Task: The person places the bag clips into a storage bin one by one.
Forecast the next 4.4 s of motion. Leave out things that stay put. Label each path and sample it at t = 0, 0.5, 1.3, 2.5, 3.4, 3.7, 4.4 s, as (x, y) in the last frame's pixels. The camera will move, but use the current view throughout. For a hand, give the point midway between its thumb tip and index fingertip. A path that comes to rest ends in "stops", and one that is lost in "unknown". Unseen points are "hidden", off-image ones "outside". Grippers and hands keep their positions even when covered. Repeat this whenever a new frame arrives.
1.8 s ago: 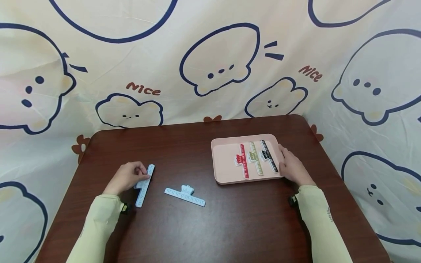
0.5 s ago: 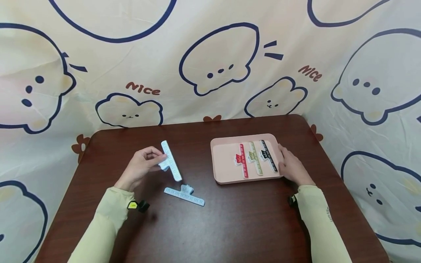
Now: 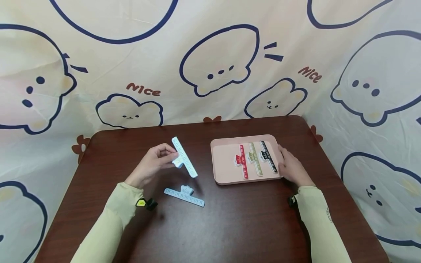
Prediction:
light blue bag clip: (184, 158) (194, 156) (211, 154) (227, 161) (230, 162) stops
left hand: (173, 156) (184, 153) (203, 150) (219, 155) (222, 156) stops

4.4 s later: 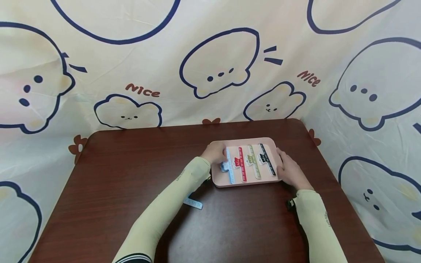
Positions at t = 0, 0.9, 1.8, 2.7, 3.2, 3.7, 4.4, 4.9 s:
light blue bag clip: (187, 201) (187, 201) (187, 201) (183, 195) (190, 183) (191, 175) (195, 173) (199, 170)
left hand: (222, 159) (220, 158) (178, 194) (176, 194) (180, 183) (182, 174) (183, 172) (186, 168)

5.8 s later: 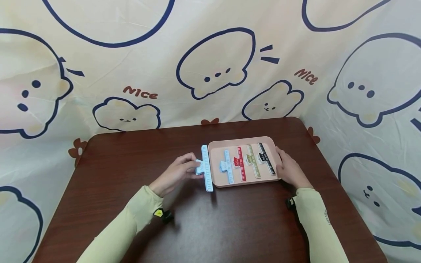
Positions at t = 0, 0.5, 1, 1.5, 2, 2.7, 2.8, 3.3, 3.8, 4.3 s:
light blue bag clip: (206, 168) (213, 164) (216, 163) (217, 164) (218, 164) (218, 165) (219, 164) (219, 166) stops
left hand: (195, 165) (202, 163) (207, 161) (210, 161) stops

